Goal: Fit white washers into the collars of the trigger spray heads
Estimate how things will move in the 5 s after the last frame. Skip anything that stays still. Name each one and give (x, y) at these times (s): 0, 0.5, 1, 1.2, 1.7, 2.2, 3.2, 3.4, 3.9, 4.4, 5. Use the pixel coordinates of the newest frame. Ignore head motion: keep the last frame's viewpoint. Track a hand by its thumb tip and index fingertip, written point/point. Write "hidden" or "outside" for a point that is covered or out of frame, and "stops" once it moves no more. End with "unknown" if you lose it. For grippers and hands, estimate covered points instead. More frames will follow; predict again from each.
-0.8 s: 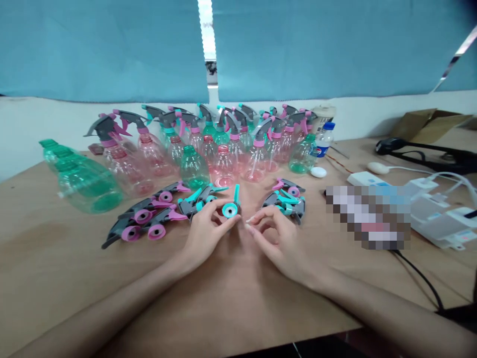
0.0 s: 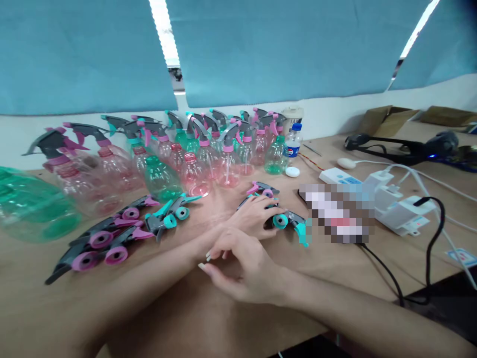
pink and grey trigger spray head: (121, 246) (121, 246) (115, 255) (134, 245) (142, 282) (192, 274) (195, 249) (194, 249) (191, 243) stops
small white washer: (206, 261) (206, 254) (211, 247) (215, 245) (213, 247) (210, 252) (200, 249) (200, 247) (198, 240) (198, 242) (196, 245)
left hand: (277, 230)/(287, 213) (206, 225)/(212, 218) (127, 256)/(137, 244) (141, 249)/(146, 232) (149, 322)/(166, 289) (192, 289)/(200, 284) (205, 255)/(203, 243) (205, 254)/(203, 245) (201, 250)/(200, 238) stops
right hand: (209, 269)/(211, 264) (213, 255)/(215, 255) (215, 249)/(219, 250) (216, 247)/(220, 247) (215, 250)/(218, 249) (214, 254)/(214, 257) (201, 275)/(197, 251) (202, 272)/(197, 249) (202, 260)/(194, 243) (202, 261)/(196, 246) (200, 266)/(195, 247)

